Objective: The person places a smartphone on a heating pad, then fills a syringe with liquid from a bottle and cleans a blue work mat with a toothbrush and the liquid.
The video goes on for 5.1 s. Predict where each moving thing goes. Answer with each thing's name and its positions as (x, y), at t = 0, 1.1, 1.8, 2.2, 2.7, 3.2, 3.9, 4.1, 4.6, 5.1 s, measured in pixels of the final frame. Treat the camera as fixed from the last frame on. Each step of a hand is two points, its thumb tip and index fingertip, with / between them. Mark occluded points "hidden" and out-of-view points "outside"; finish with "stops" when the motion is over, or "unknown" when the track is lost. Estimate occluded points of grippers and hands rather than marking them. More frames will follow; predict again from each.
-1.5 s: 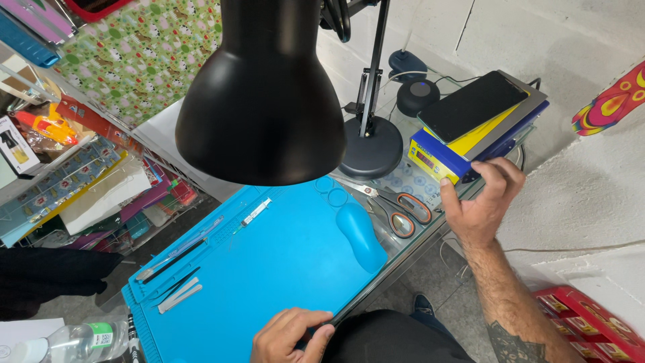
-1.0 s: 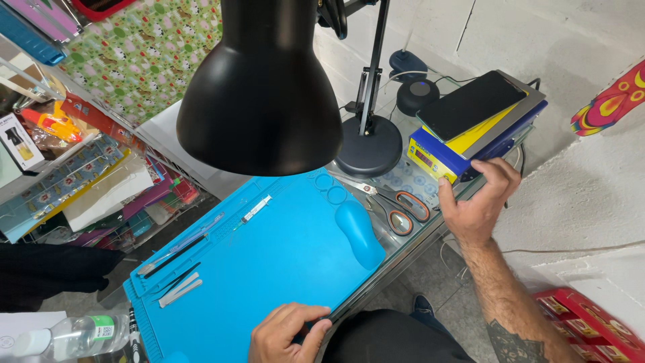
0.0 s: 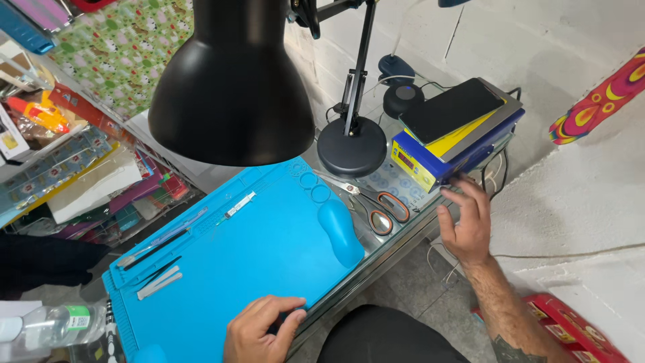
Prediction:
clear syringe with green needle hub: (240, 206) (240, 206) (240, 206) (250, 201) (279, 252) (273, 263) (264, 263) (264, 263) hidden hidden
clear plastic bottle with green label: (58, 326) (58, 326) (58, 326) (58, 326) (58, 326) (25, 341) hidden hidden hidden (184, 350)
white bottle cap: (8, 330) (8, 330) (8, 330) (8, 330) (8, 330) outside (63, 346) (90, 347) (159, 349) hidden
left hand: (304, 309)/(304, 303) (354, 358)/(356, 356) outside outside outside (44, 326)/outside (222, 316)/(183, 300) (200, 309)/(197, 322) (220, 315)/(190, 308) (204, 318)/(194, 315)
right hand: (441, 207)/(446, 190) (453, 208)/(447, 191) (310, 241)/(302, 222) (262, 203)/(262, 191) (288, 254)/(280, 239) (280, 251)/(273, 246) (148, 351)/(153, 351) outside/(171, 352) (203, 332)/outside (195, 336)/outside

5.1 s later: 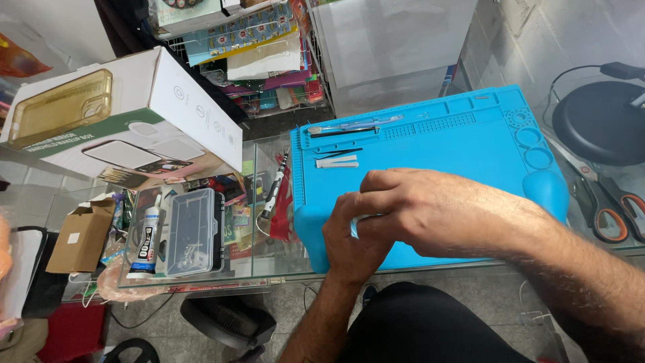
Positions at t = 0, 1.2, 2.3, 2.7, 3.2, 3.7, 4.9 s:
clear syringe with green needle hub: hidden hidden (512, 172) (499, 184) (513, 183) (468, 166) hidden
clear plastic bottle with green label: (357, 228) (367, 223) (355, 224) (335, 228) (240, 254) (261, 240) (254, 241)
left hand: (386, 213)/(379, 206) (395, 219)/(374, 201) (392, 219)/(355, 203) (371, 221)/(334, 206) (266, 236)/(239, 236) (284, 245)/(248, 216) (265, 228)/(250, 216)
right hand: (400, 224)/(367, 240) (435, 180)/(392, 180) (511, 181)/(517, 167) (509, 192)/(513, 178) (519, 189)/(520, 178) (491, 167)/(486, 148) (257, 219)/(224, 226)

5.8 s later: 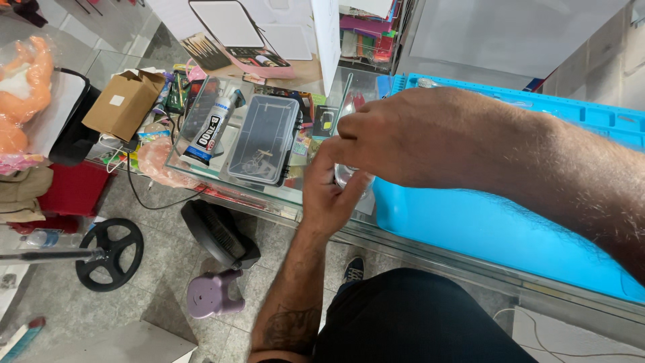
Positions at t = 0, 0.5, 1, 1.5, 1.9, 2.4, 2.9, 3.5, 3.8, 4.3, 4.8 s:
clear syringe with green needle hub: hidden hidden hidden hidden hidden (377, 122) (404, 108) (389, 122) (368, 140) (450, 106) outside
left hand: (371, 168)/(360, 144) (358, 166)/(361, 146) (360, 164)/(362, 141) (364, 170)/(361, 141) (366, 156)/(357, 134) (392, 188)/(351, 131) (380, 196)/(347, 141) (376, 192)/(348, 144) (375, 191)/(347, 144) (379, 193)/(350, 143) (378, 197)/(350, 149)
right hand: (380, 157)/(335, 147) (385, 150)/(370, 157) (383, 157)/(358, 163) (365, 151)/(343, 150) (362, 150)/(341, 137) (374, 138)/(366, 98) (391, 117)/(400, 80) (377, 137)/(384, 107) (360, 156)/(355, 124) (461, 97)/(461, 77) outside

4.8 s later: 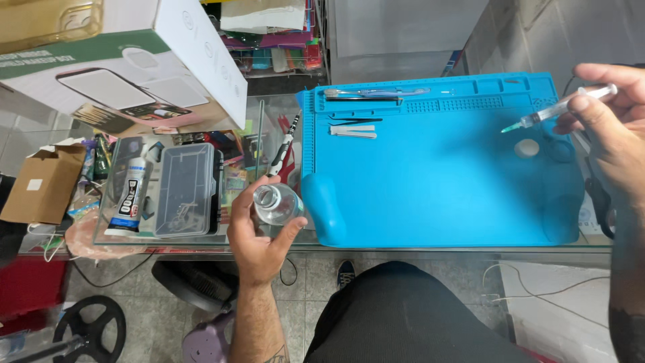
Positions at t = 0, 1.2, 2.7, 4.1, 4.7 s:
clear syringe with green needle hub: (562, 107) (555, 138) (543, 91) (474, 136) (463, 109)
right hand: (575, 95)/(582, 68) (557, 128)/(565, 102) (543, 76)/(563, 53) (468, 129)/(478, 107) (460, 98)/(467, 78)

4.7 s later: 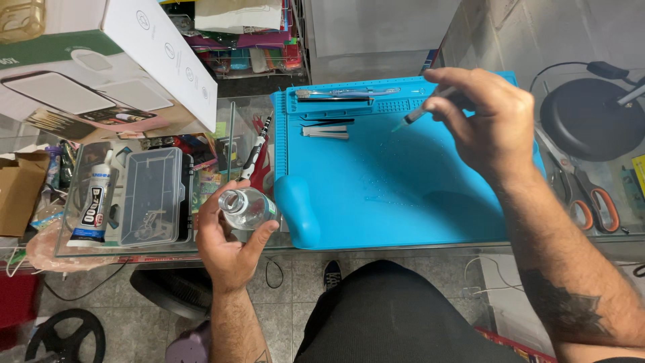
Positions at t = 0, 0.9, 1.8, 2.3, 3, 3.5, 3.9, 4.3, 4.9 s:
clear syringe with green needle hub: (427, 107) (430, 105) (282, 133) hidden hidden hidden hidden hidden hidden
clear plastic bottle with green label: (248, 209) (248, 210) (253, 206) (253, 206) (239, 213) stops
left hand: (273, 222)/(229, 186) (275, 222)/(233, 185) (274, 223)/(231, 184) (273, 224)/(231, 185) (250, 203)/(231, 192) (247, 200)/(234, 209) (246, 199)/(233, 196) (249, 201)/(232, 195) (249, 205)/(229, 193)
right hand: (424, 96)/(429, 76) (447, 88)/(445, 69) (290, 123)/(291, 82) (221, 205)/(197, 188) (254, 202)/(209, 207) (248, 192)/(222, 189) (245, 184)/(237, 192) (245, 186)/(234, 194) (243, 177)/(225, 177)

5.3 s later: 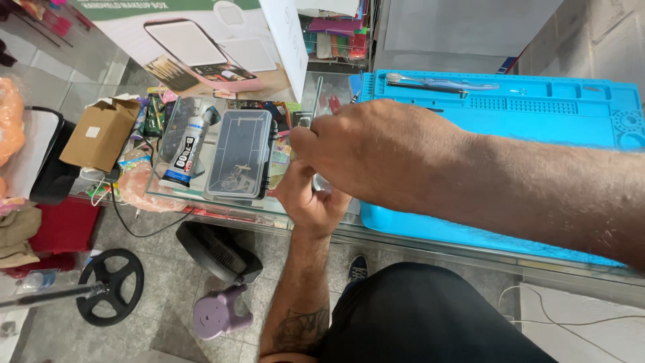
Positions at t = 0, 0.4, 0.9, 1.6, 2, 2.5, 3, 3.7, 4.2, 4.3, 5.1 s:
clear plastic bottle with green label: (322, 184) (337, 185) stops
blue and clear toothbrush: (442, 84) (442, 84) (440, 86) (525, 107) (575, 194) (565, 181) (491, 177) (539, 172) (548, 170) (475, 176) (550, 185)
left hand: (341, 169)/(324, 166) (357, 174)/(322, 147) (350, 206)/(294, 168) (339, 222)/(290, 207) (424, 211)/(435, 207) (428, 207)/(429, 199) (430, 215)/(428, 209) (434, 218)/(432, 213) (434, 215)/(431, 213) (440, 217)/(426, 219) (436, 220)/(408, 237)
right hand: (347, 157)/(323, 151) (514, 62)/(506, 63) (489, 95)/(483, 88) (567, 133)/(551, 126) (606, 224)/(602, 198) (596, 230)/(581, 178) (511, 204)/(501, 171) (554, 204)/(545, 170) (560, 205)/(555, 167) (501, 213)/(486, 168) (564, 225)/(562, 178)

